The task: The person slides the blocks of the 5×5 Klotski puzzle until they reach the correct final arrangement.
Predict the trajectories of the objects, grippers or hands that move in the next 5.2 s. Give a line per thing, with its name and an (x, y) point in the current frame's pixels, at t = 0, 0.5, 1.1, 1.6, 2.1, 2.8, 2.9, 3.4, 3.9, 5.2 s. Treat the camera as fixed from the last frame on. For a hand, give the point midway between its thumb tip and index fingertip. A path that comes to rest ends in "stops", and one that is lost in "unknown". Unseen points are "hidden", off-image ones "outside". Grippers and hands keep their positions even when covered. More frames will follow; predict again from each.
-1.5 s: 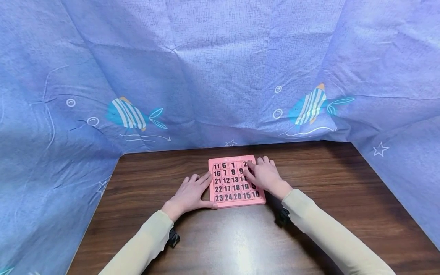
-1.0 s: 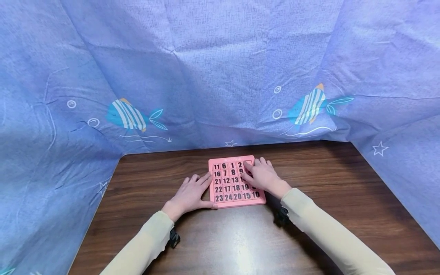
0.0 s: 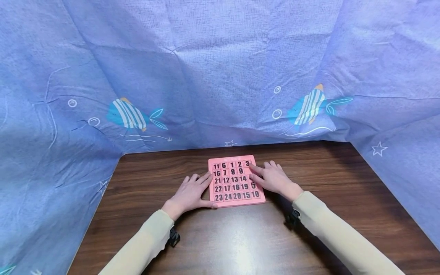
pink number tile 5: (253, 186) (253, 186) (253, 186) (253, 186) (253, 186) (253, 185) (253, 186) (251, 178) stops
pink number tile 10: (255, 194) (255, 194) (255, 194) (255, 194) (255, 194) (255, 194) (255, 194) (255, 194) (254, 194) (253, 185)
right hand: (250, 172) (257, 188) (256, 185) (254, 182) (258, 196) (256, 195) (256, 196) (256, 190) (256, 201) (252, 205)

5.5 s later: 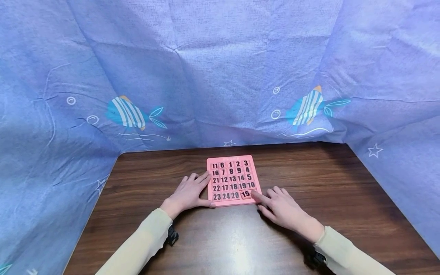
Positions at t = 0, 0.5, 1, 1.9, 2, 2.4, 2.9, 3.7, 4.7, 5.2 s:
pink number tile 24: (226, 196) (226, 196) (226, 196) (226, 196) (226, 196) (227, 195) (235, 195) hidden hidden hidden
right hand: (255, 201) (244, 201) (248, 200) (244, 201) (239, 201) (226, 203) (236, 202) (224, 203) (218, 197) (215, 193)

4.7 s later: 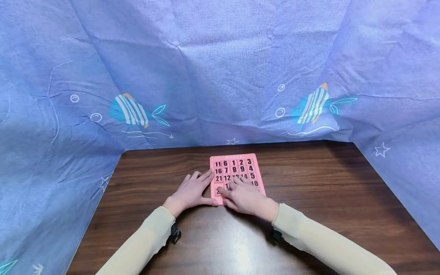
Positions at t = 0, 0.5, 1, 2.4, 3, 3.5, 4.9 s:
right hand: (221, 197) (217, 193) (216, 189) (217, 176) (217, 186) (215, 174) (218, 181)

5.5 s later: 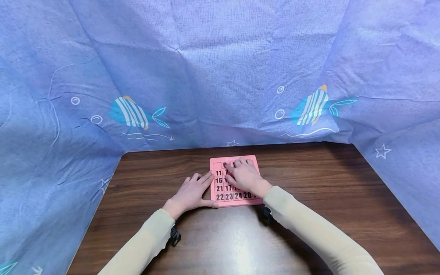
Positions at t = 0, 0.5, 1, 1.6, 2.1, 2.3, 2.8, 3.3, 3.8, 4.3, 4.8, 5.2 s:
right hand: (225, 171) (220, 172) (230, 170) (237, 170) (230, 171) (232, 170) (247, 167) (250, 168) (247, 170) (249, 175) (253, 184) (252, 179)

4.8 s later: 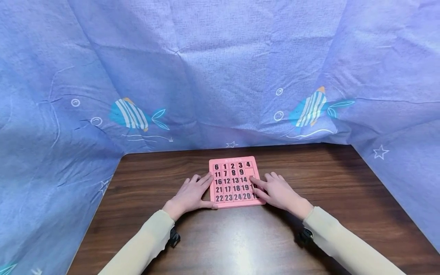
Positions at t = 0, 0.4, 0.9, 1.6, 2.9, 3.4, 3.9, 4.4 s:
pink number tile 24: (238, 197) (238, 197) (238, 197) (238, 197) (238, 197) (240, 197) (243, 196) (247, 195)
right hand: (252, 185) (251, 180) (256, 194) (255, 194) (257, 204) (241, 206) (235, 205) (241, 204)

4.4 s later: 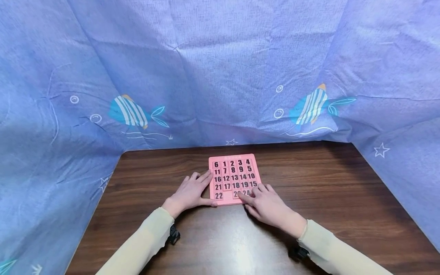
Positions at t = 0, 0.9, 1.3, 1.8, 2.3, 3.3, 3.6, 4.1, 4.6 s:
pink number tile 22: (219, 196) (228, 195) hidden hidden hidden hidden (228, 196) stops
pink number tile 21: (219, 187) (219, 187) (219, 187) (218, 188) (219, 195) stops
right hand: (241, 202) (231, 203) (219, 197) (219, 195) (219, 199) (218, 185) (218, 178) (217, 179) (217, 172)

